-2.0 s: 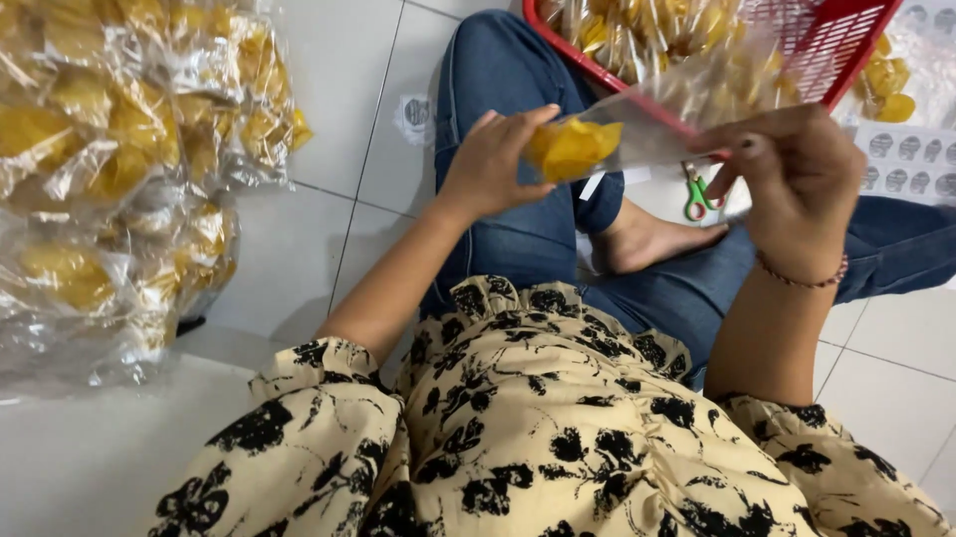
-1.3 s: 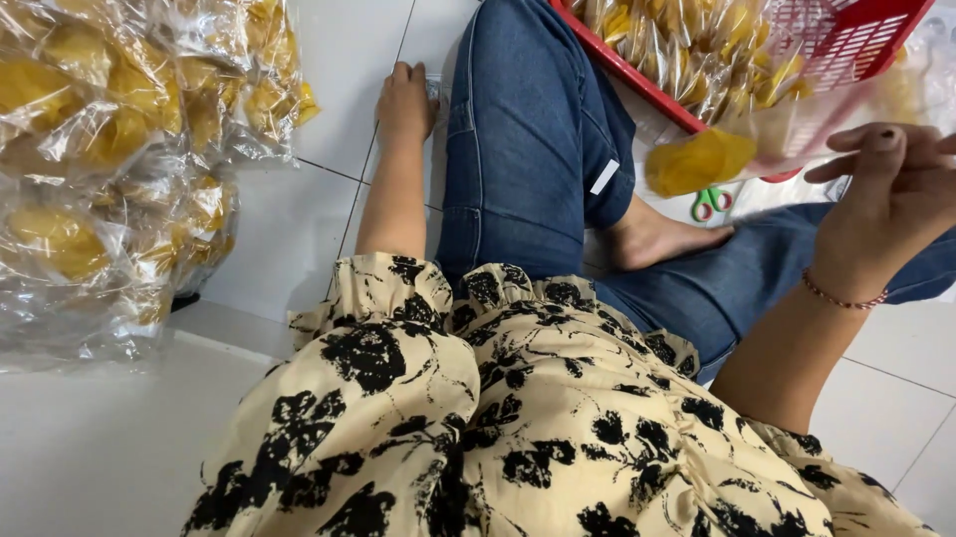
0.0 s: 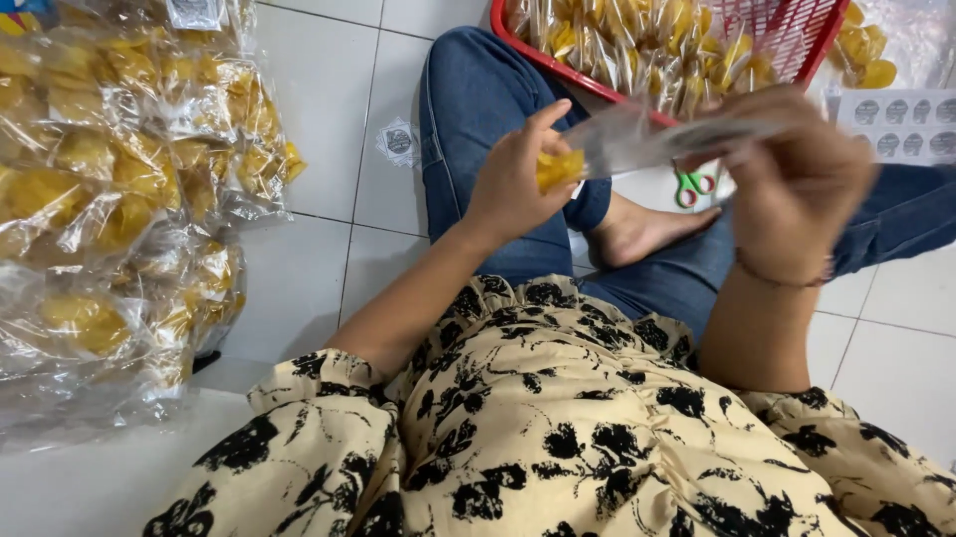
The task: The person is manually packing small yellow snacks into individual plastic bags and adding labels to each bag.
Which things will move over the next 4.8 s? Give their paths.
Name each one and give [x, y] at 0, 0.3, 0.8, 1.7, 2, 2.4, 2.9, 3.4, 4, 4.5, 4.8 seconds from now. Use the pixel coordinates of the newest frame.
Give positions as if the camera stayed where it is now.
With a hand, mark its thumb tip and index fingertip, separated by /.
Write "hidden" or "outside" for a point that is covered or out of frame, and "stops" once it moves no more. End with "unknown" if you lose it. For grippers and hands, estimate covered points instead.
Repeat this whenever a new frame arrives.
clear plastic bag of yellow chips: [605, 149] [614, 146] [607, 154] [605, 136] [600, 130] stops
white printed paper label: [714, 134] [709, 121] [597, 161] [634, 134] [648, 124] [628, 130] [619, 123] [604, 119] [609, 127] [598, 130] [598, 126]
left hand: [570, 177]/[561, 105] [570, 175]/[559, 102] [559, 156]/[571, 76] [561, 174]/[547, 97] [568, 168]/[507, 75] [566, 159]/[507, 65] [564, 163]/[523, 73] [556, 165]/[547, 95] [554, 162]/[550, 93] [543, 143]/[550, 89] [541, 137]/[546, 87]
right hand: [720, 144]/[714, 130] [723, 123]/[747, 103] [687, 230]/[694, 208] [650, 161]/[661, 137] [671, 135]/[680, 111] [662, 130]/[663, 117] [647, 142]/[658, 126] [638, 141]/[645, 115] [636, 144]/[650, 127] [637, 141]/[655, 121] [639, 140]/[649, 118]

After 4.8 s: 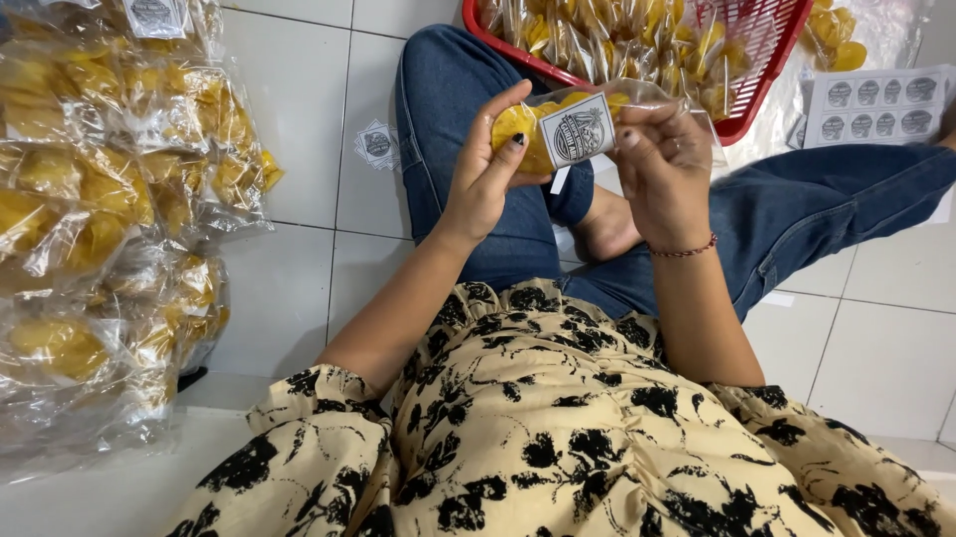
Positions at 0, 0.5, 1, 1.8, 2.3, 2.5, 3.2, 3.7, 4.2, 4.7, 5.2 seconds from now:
clear plastic bag of yellow chips: [580, 128] [582, 132] [579, 138] [607, 165] [617, 172] [600, 153] [599, 172] [668, 109] [758, 46] outside outside
white printed paper label: [577, 131] [581, 130] [563, 142] [540, 156] hidden hidden hidden hidden hidden hidden hidden
red plastic basket: [636, 48] [636, 48] [636, 48] [636, 48] [636, 48] [636, 48] [636, 48] [636, 48] [636, 48] [636, 48] outside
left hand: [521, 140]/[524, 89] [524, 141]/[524, 88] [513, 136]/[518, 87] [517, 141]/[532, 102] [549, 173]/[550, 118] [583, 184]/[583, 126] [562, 148]/[579, 154] [611, 163]/[624, 97] [653, 109]/[703, 21] outside outside
right hand: [621, 141]/[630, 119] [627, 152]/[636, 132] [600, 169]/[601, 153] [667, 184]/[687, 105] [638, 142]/[624, 137] [624, 139]/[613, 127] [620, 171]/[615, 99] [679, 126]/[695, 78] [759, 81]/[760, 15] outside outside

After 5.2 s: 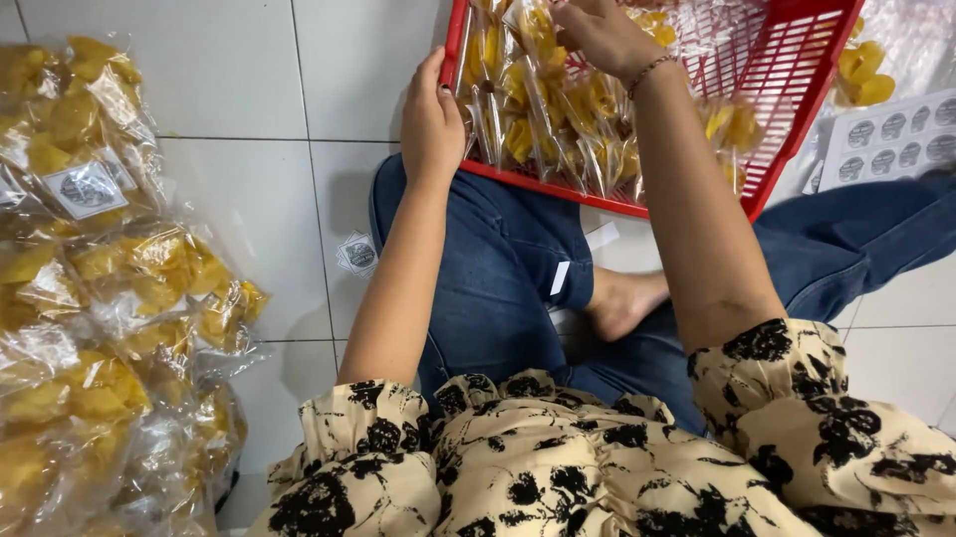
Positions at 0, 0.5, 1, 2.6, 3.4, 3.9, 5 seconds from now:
clear plastic bag of yellow chips: hidden [662, 24] [661, 28] hidden [555, 238] [540, 261] [535, 319]
red plastic basket: [642, 90] [651, 91] [653, 91] [553, 225] stops
left hand: [440, 92]/[439, 48] [440, 87]/[441, 48] [439, 82]/[437, 51] [490, 113]/[464, 70] [542, 259]/[518, 214] [502, 279]/[483, 252] [494, 366]/[532, 315]
right hand: [560, 10]/[555, 8] [745, 8]/outside [725, 28]/[737, 21] [789, 30]/outside [598, 231]/[593, 186] [616, 221]/[623, 226] [615, 333]/[617, 326]

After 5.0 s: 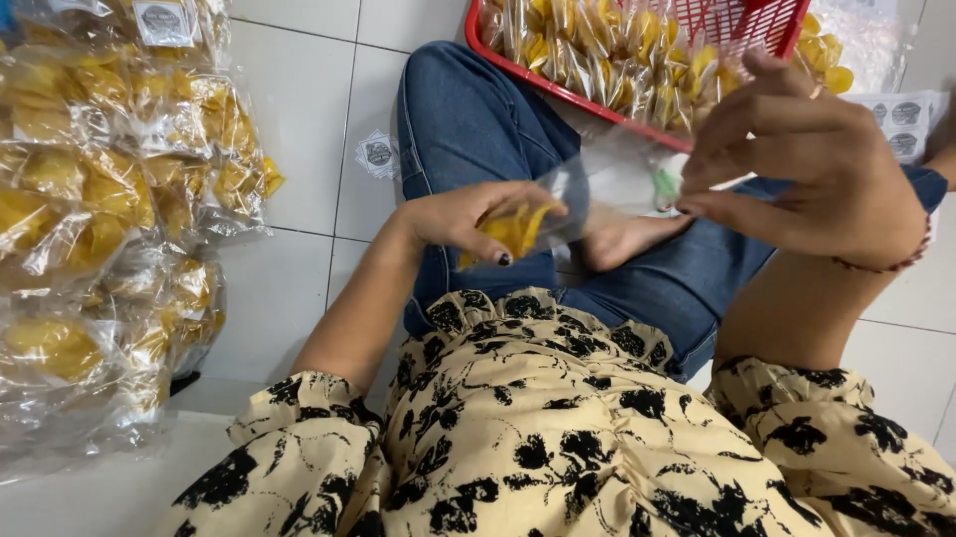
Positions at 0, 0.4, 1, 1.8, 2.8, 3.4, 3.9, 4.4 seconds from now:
clear plastic bag of yellow chips: [568, 201] [597, 200] [641, 169] [646, 151] [565, 156] [556, 160] stops
white printed paper label: [376, 154] [376, 154] [374, 154] [372, 155] [599, 158] [744, 91] [642, 148] [657, 167]
left hand: [503, 256]/[559, 208] [499, 263]/[550, 231] [390, 158]/[397, 144] [353, 158]/[354, 157] [592, 219]/[531, 88] [530, 186]/[499, 127] [515, 173]/[489, 110] [516, 167]/[483, 106]
right hand: [690, 215]/[700, 199] [738, 198]/[738, 196] [751, 131]/[762, 132] [772, 104]/[758, 108] [618, 156]/[614, 142] [784, 76]/[805, 70] [661, 132]/[690, 131] [679, 171]/[701, 166]

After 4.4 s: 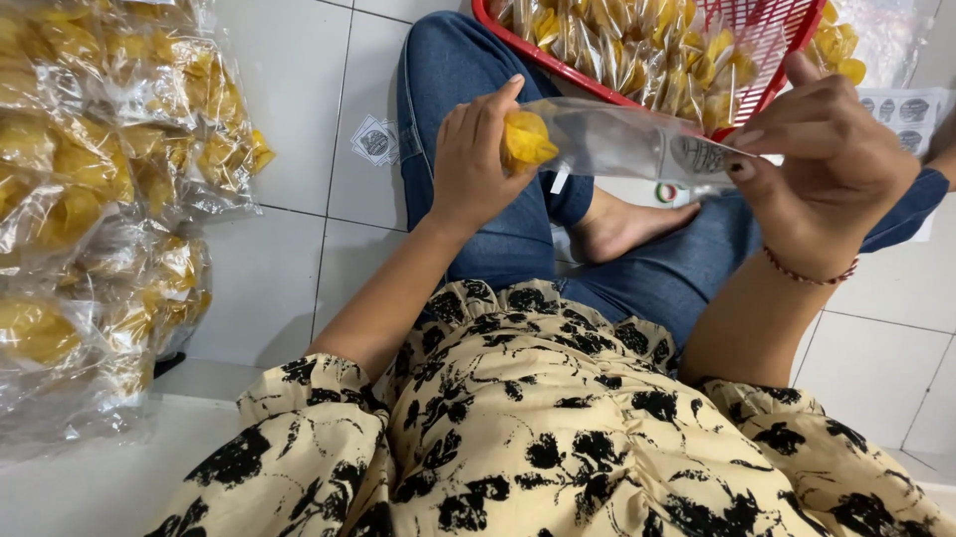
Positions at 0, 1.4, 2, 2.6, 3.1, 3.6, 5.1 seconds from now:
white printed paper label: [702, 155] [638, 136] [604, 145] [629, 136] [606, 131] [613, 136] [598, 132]
left hand: [541, 150]/[516, 81] [533, 144]/[522, 74] [545, 152]/[523, 71] [548, 154]/[525, 76] [548, 155]/[516, 66] [544, 160]/[520, 65] [525, 130]/[522, 61]
right hand: [731, 160]/[757, 156] [693, 123]/[689, 124] [618, 149]/[624, 131] [638, 143]/[659, 122] [630, 139]/[642, 120] [632, 146]/[635, 119] [622, 135]/[628, 124]

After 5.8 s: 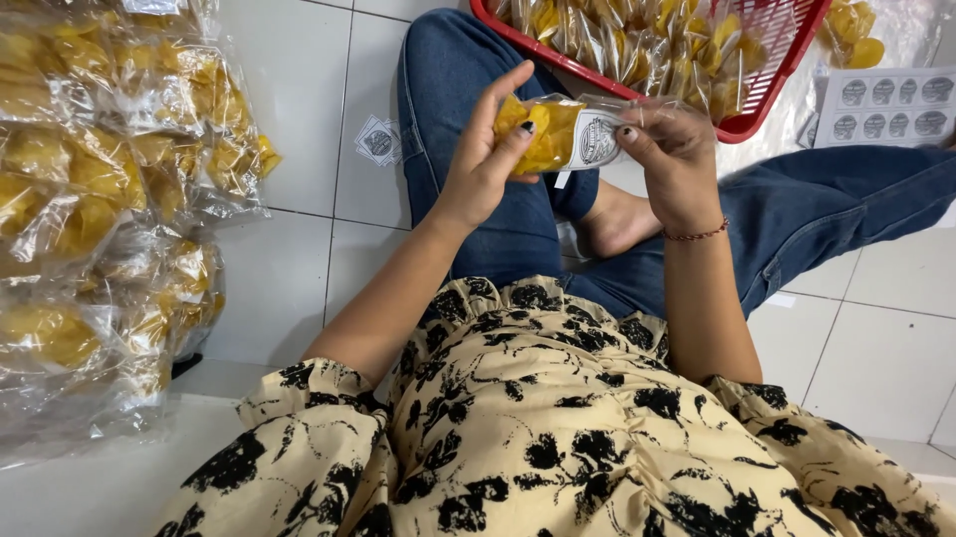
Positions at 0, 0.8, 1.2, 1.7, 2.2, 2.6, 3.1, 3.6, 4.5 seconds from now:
clear plastic bag of yellow chips: [580, 134] [575, 129] [575, 129] [580, 136] [582, 139] [582, 137] [583, 135] [556, 123] [594, 157]
white printed paper label: [597, 140] [590, 135] [577, 136] [575, 145] [582, 147] [576, 145] [566, 145] [503, 120] hidden
left hand: [529, 133]/[524, 67] [540, 135]/[525, 110] [524, 129]/[531, 102] [517, 152]/[540, 97] [526, 158]/[547, 97] [523, 159]/[544, 92] [531, 160]/[547, 85] [477, 122]/[493, 69] [577, 156]/[583, 138]
right hand: [622, 134]/[622, 122] [619, 129]/[620, 119] [616, 137]/[629, 105] [614, 144]/[628, 119] [604, 151]/[625, 118] [611, 149]/[631, 129] [611, 155]/[633, 117] [861, 112]/[864, 108] [635, 151]/[654, 90]

